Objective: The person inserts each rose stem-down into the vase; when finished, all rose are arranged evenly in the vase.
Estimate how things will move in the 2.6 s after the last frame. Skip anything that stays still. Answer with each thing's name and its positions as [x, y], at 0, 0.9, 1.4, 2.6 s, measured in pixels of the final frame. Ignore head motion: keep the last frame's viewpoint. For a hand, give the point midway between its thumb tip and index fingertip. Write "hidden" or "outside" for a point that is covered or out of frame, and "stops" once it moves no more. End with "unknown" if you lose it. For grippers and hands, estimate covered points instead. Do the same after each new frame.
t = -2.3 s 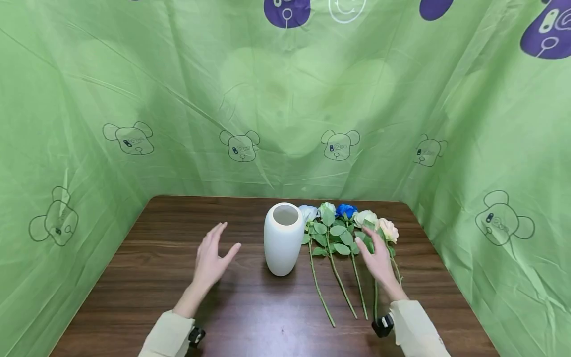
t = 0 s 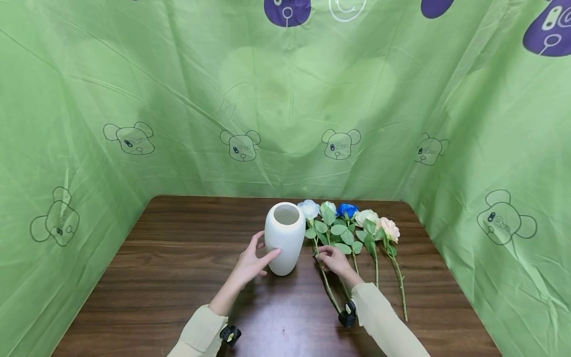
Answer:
pale blue rose: [309, 210] [324, 187] [330, 168] [421, 118]
right hand: [316, 256] [327, 236] [331, 222] [363, 163]

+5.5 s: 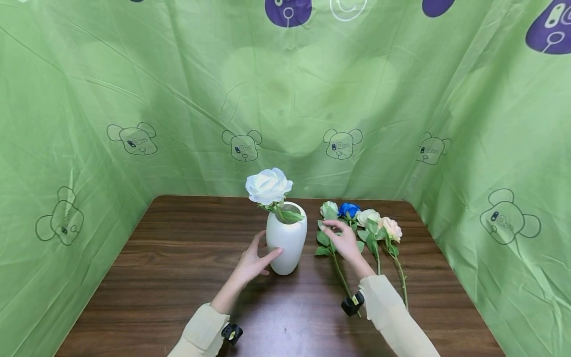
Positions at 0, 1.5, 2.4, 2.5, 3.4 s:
light green rose: [329, 210] [329, 205] [352, 165] [359, 161] [426, 101]
right hand: [322, 226] [331, 242] [343, 220] [346, 215] [371, 161]

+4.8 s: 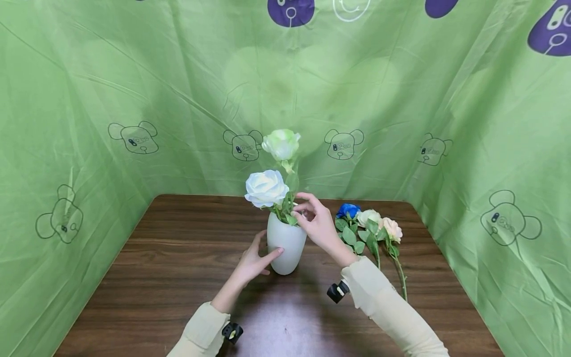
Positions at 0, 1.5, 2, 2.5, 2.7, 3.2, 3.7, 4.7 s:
light green rose: [281, 145] [280, 168] stops
deep blue rose: [349, 211] [349, 211] [349, 211] [349, 211] [349, 211] [349, 211] [348, 212] [321, 215]
right hand: [292, 206] [293, 209] [316, 203] [339, 220] [346, 228] [357, 250] [357, 258] [335, 257]

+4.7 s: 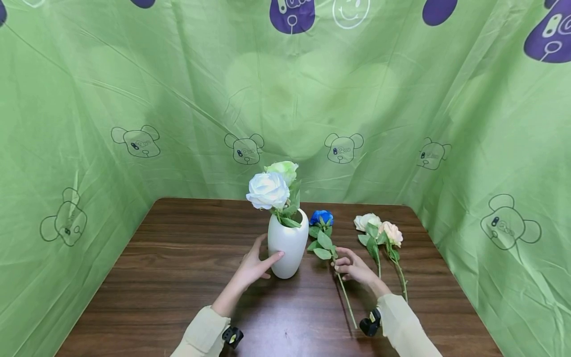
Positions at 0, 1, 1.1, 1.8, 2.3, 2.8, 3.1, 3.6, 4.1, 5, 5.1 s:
deep blue rose: [322, 218] [358, 165] [366, 159] [422, 107] [384, 101] [367, 110] [362, 109] [323, 125] [302, 148] [299, 163] [300, 164]
right hand: [336, 261] [341, 226] [344, 220] [361, 171] [328, 175] [318, 185] [317, 186] [306, 197] [304, 205] [293, 186] [293, 188]

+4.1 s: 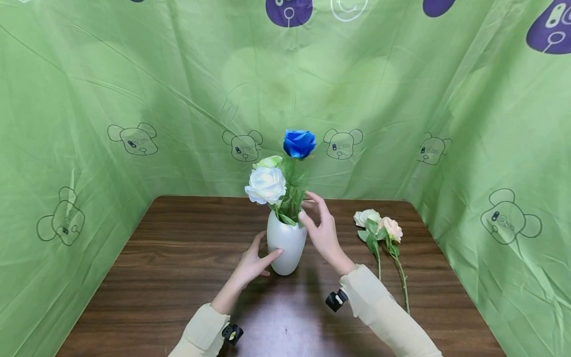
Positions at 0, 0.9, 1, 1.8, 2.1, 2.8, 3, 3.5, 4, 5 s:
deep blue rose: [300, 144] [298, 158] [299, 161] [302, 166] stops
cream white rose: [367, 217] [367, 217] [367, 217] [367, 217] [367, 217] [367, 217] [367, 217] [367, 217] [367, 217] [349, 203]
right hand: [303, 202] [292, 182] [292, 184] [315, 189] [328, 202] [352, 233] [359, 239] [377, 248] [378, 255] [357, 242]

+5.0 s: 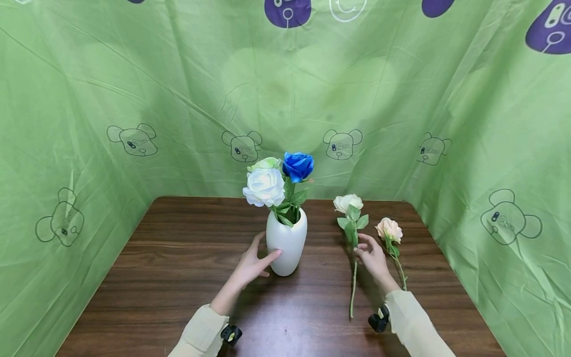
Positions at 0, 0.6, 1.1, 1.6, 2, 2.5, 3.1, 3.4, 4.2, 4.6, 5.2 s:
cream white rose: [348, 203] [352, 176] [377, 146] [411, 120] [403, 107] [319, 128] [283, 167] [292, 170] [292, 189] stops
right hand: [356, 243] [354, 224] [361, 201] [370, 174] [355, 168] [307, 195] [295, 218] [296, 207] [290, 216] [304, 211] [351, 209]

